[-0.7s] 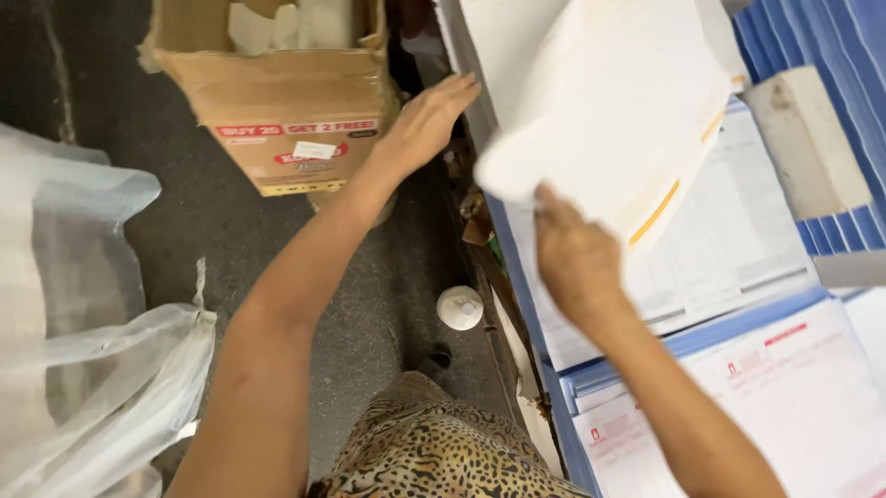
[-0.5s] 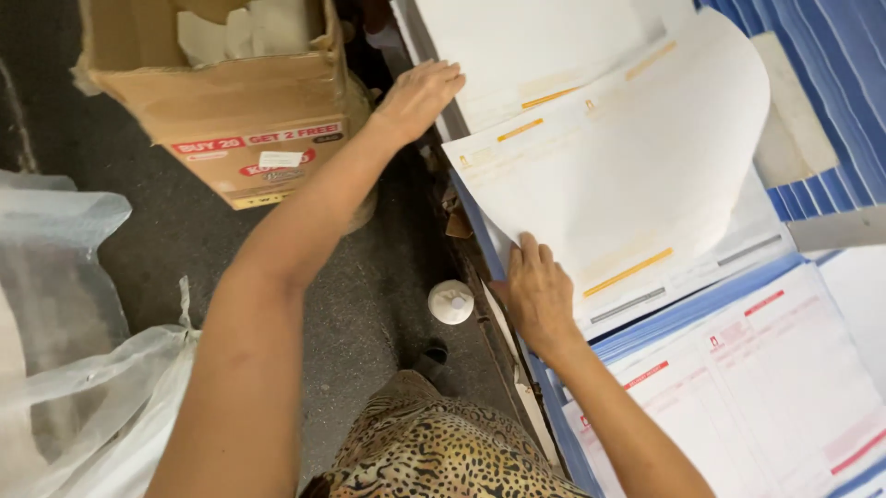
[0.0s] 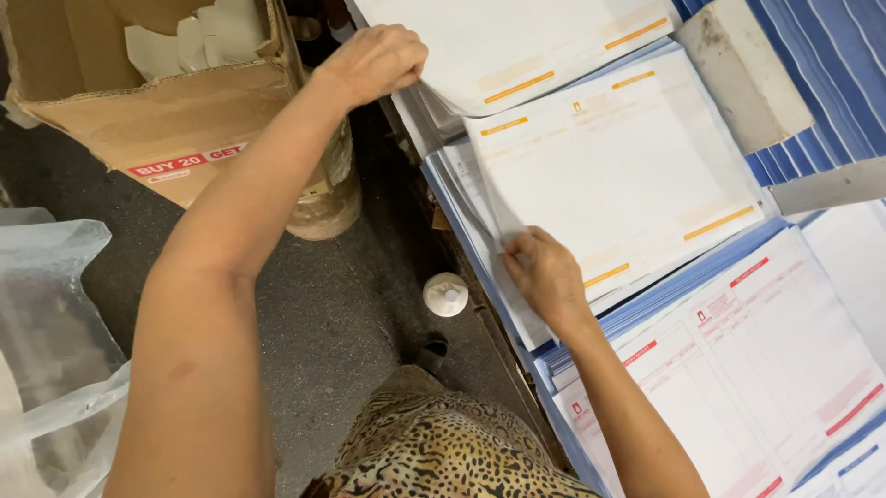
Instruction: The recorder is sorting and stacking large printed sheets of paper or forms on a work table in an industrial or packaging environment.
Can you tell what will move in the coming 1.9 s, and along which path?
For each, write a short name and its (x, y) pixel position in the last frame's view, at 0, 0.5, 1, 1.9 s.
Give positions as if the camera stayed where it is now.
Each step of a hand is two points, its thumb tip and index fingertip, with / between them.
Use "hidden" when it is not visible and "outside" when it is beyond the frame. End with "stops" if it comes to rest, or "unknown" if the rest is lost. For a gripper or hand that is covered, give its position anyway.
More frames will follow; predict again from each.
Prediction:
white form with orange bars: (616, 173) (661, 155) (755, 317) outside
white form with orange bars: (519, 41) (554, 100) (596, 170) (650, 258)
white form with gray bars: (533, 304) (603, 200) (864, 415) hidden
right hand: (502, 254)/(506, 257) (624, 224)/(640, 203) (660, 418)/(658, 397) outside

